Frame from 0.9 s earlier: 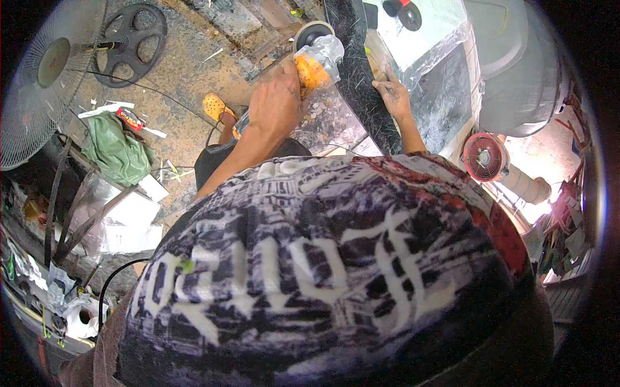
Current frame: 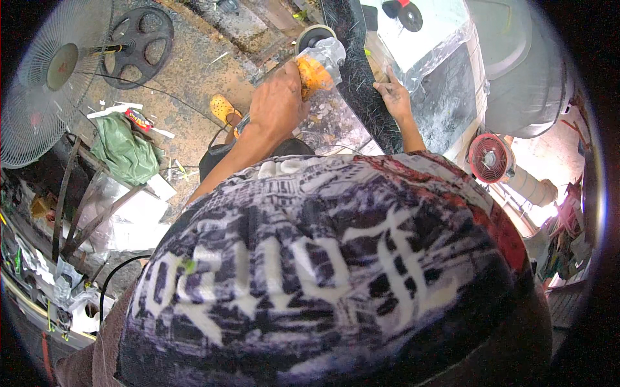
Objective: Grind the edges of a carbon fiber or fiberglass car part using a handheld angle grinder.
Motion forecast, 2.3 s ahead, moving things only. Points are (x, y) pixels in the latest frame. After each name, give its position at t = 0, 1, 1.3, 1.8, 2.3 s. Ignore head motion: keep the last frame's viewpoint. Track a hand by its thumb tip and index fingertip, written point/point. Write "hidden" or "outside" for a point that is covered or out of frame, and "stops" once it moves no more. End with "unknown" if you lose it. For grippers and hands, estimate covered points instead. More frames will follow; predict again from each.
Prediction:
orange angle grinder: (310, 74) (305, 72) (302, 56) (242, 36) (233, 32)
long black carbon fiber car part: (356, 74) (353, 72) (352, 72) (342, 42) (327, 1)
left hand: (300, 99)/(289, 77) (303, 97)/(286, 77) (302, 79)/(284, 59) (264, 55)/(246, 35) (256, 54)/(233, 38)
right hand: (376, 85)/(374, 82) (374, 85)/(373, 81) (373, 85)/(375, 82) (372, 86)/(372, 83) (361, 27)/(361, 24)

